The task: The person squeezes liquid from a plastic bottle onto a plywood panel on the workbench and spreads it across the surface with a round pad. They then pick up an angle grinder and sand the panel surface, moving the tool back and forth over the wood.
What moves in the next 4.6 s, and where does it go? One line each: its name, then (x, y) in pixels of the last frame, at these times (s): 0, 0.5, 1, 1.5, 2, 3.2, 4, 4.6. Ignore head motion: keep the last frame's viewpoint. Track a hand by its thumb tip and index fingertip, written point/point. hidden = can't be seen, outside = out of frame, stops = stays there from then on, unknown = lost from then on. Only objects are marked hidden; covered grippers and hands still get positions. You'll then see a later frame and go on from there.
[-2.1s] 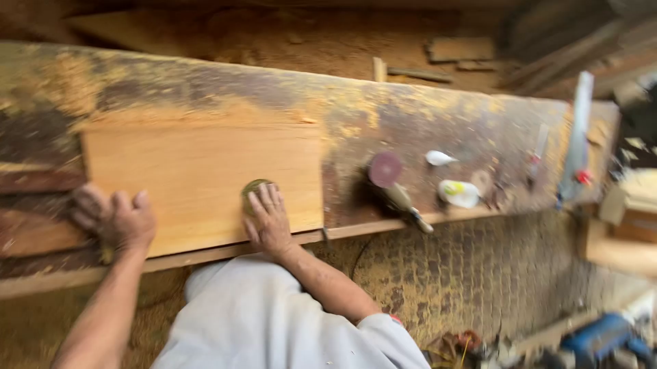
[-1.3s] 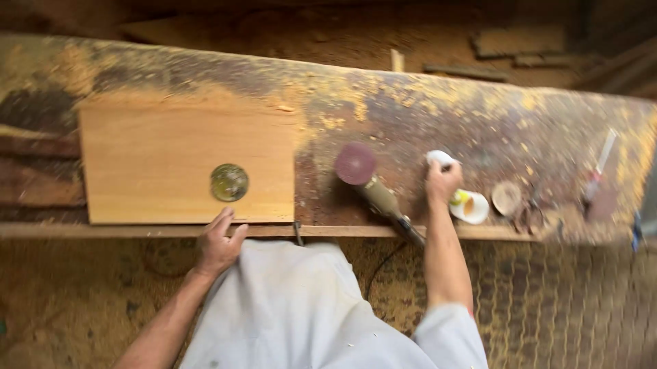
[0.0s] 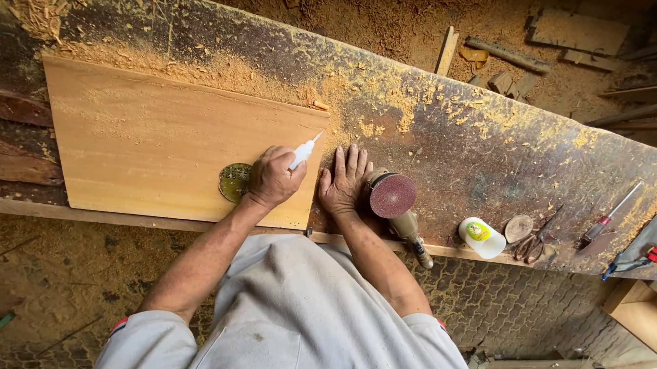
small white squeeze bottle with nozzle: (302, 154) (303, 151) (295, 151) (289, 150) (281, 150) (248, 148) (200, 144) (153, 137)
left hand: (302, 162)/(291, 168) (304, 162)/(291, 169) (297, 163)/(284, 170) (293, 162)/(281, 171) (286, 162)/(275, 172) (259, 160)/(247, 173) (219, 157)/(210, 173) (182, 148)/(174, 167)

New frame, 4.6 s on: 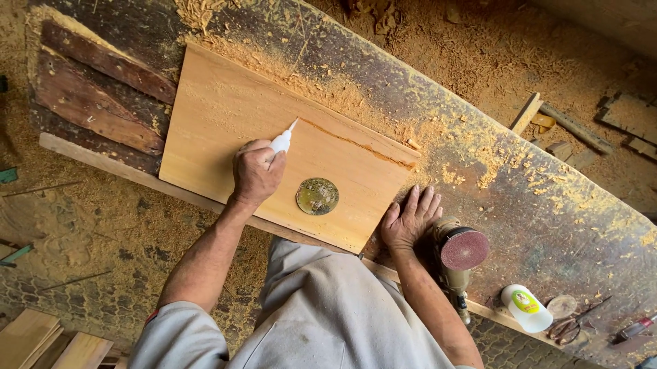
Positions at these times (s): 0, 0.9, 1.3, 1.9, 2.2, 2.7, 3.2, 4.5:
small white squeeze bottle with nozzle: (280, 142) (393, 182) (384, 179) (360, 173) (334, 163) (397, 173) (375, 164) (349, 157)
left hand: (282, 152)/(271, 168) (391, 191)/(382, 194) (381, 189)/(370, 195) (359, 182)/(345, 192) (334, 172)/(324, 182) (393, 182)/(383, 188) (372, 173)/(362, 181) (348, 166)/(340, 177)

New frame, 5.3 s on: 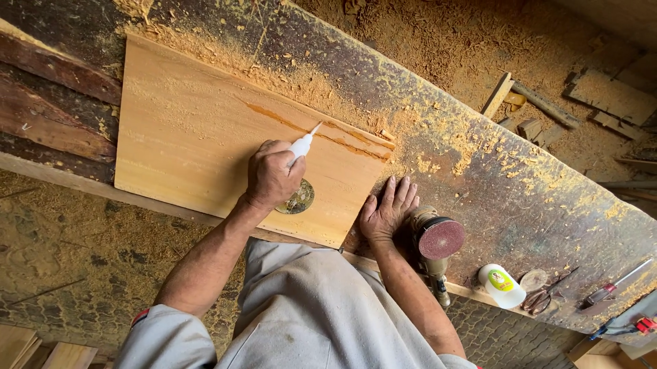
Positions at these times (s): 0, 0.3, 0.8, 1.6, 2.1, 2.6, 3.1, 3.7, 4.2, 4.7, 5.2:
small white squeeze bottle with nozzle: (301, 147) (297, 145) (292, 142) (275, 136) (266, 131) (243, 124) (214, 114) (185, 103) (157, 89) (220, 118) (246, 125)
left hand: (301, 159)/(290, 171) (298, 156)/(286, 169) (293, 155)/(279, 169) (276, 148)/(263, 162) (267, 143)/(254, 158) (246, 135)/(234, 153) (218, 126)/(209, 146) (190, 113)/(179, 136) (165, 101)/(161, 123) (224, 129)/(212, 149) (248, 137)/(237, 154)

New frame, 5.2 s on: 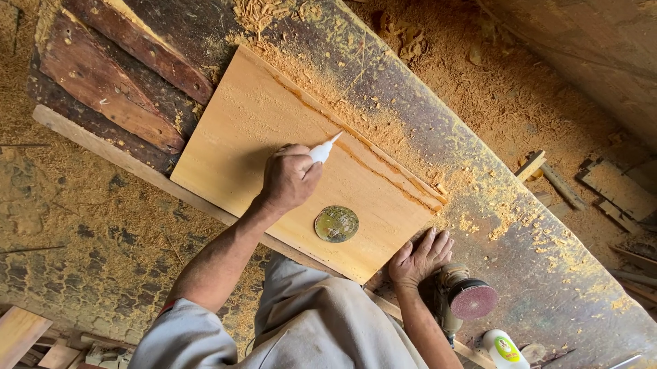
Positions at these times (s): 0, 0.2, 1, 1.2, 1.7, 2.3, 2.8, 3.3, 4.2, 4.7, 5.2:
small white squeeze bottle with nozzle: (320, 153) (317, 150) (317, 149) (284, 126) (225, 86) (355, 279) (372, 316) (346, 330) (281, 279) (279, 243) (265, 239)
round yellow-green pad: (336, 223) (336, 223) (336, 223) (336, 223) (336, 223) (336, 223) (336, 223) (336, 223) (336, 223) (357, 239) (357, 245)
left hand: (318, 163)/(305, 178) (316, 160)/(303, 174) (316, 160)/(303, 174) (284, 138)/(274, 151) (234, 99)/(227, 108) (352, 291)/(357, 268) (369, 325)/(375, 309) (348, 342)/(348, 316) (277, 292)/(282, 271) (274, 258)/(281, 237) (266, 246)/(272, 233)
right hand: (409, 244)/(435, 230) (408, 243)/(435, 229) (408, 244)/(435, 230) (409, 243)/(436, 230) (410, 242)/(437, 228) (408, 321)/(413, 314) (494, 357)/(498, 357) (494, 346)/(494, 346) (382, 237)/(379, 235) (309, 266)/(338, 234) (312, 268)/(346, 237)

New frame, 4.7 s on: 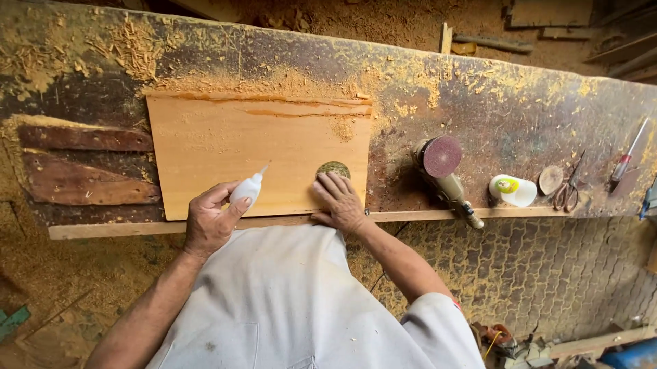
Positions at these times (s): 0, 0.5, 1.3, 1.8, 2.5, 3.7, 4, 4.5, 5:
small white squeeze bottle with nozzle: (246, 191) (246, 204) (211, 192) (210, 183) (212, 191) (184, 204) (193, 199) (205, 198) (205, 197)
round yellow-green pad: (333, 176) (331, 178) (323, 178) (343, 122) (338, 106) (196, 174) (289, 105) (337, 137) (356, 101)
left hand: (249, 201)/(247, 187) (250, 208)/(249, 197) (223, 189)/(211, 176) (223, 184)/(212, 177) (223, 197)/(210, 184) (195, 201)/(182, 193) (205, 197)/(193, 190) (215, 196)/(200, 187) (218, 196)/(202, 187)
right hand: (311, 219)/(315, 181) (311, 216)/(318, 177) (324, 176)/(319, 163) (344, 136)/(343, 116) (335, 121)/(340, 97) (206, 191)/(181, 174) (286, 119)/(279, 97) (339, 145)/(331, 124) (341, 119)/(343, 100)

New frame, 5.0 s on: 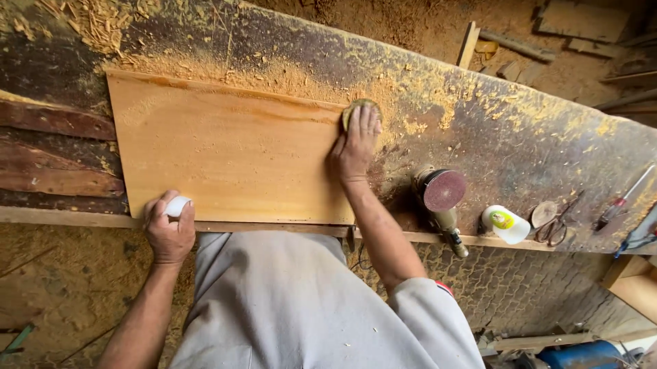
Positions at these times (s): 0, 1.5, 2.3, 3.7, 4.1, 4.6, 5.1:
small white squeeze bottle with nozzle: (177, 206) (150, 182) (285, 162) (359, 144) (345, 146) (344, 144) (351, 135)
round yellow-green pad: (361, 116) (219, 124) (330, 154) (377, 169) stops
left hand: (191, 205)/(174, 194) (160, 182)/(144, 171) (293, 172)/(289, 155) (362, 151)/(348, 160) (348, 152)/(334, 164) (346, 152)/(333, 164) (354, 141)/(343, 149)
right hand: (342, 132)/(347, 113) (231, 150)/(206, 134) (327, 169)/(315, 150) (368, 185)/(373, 164) stops

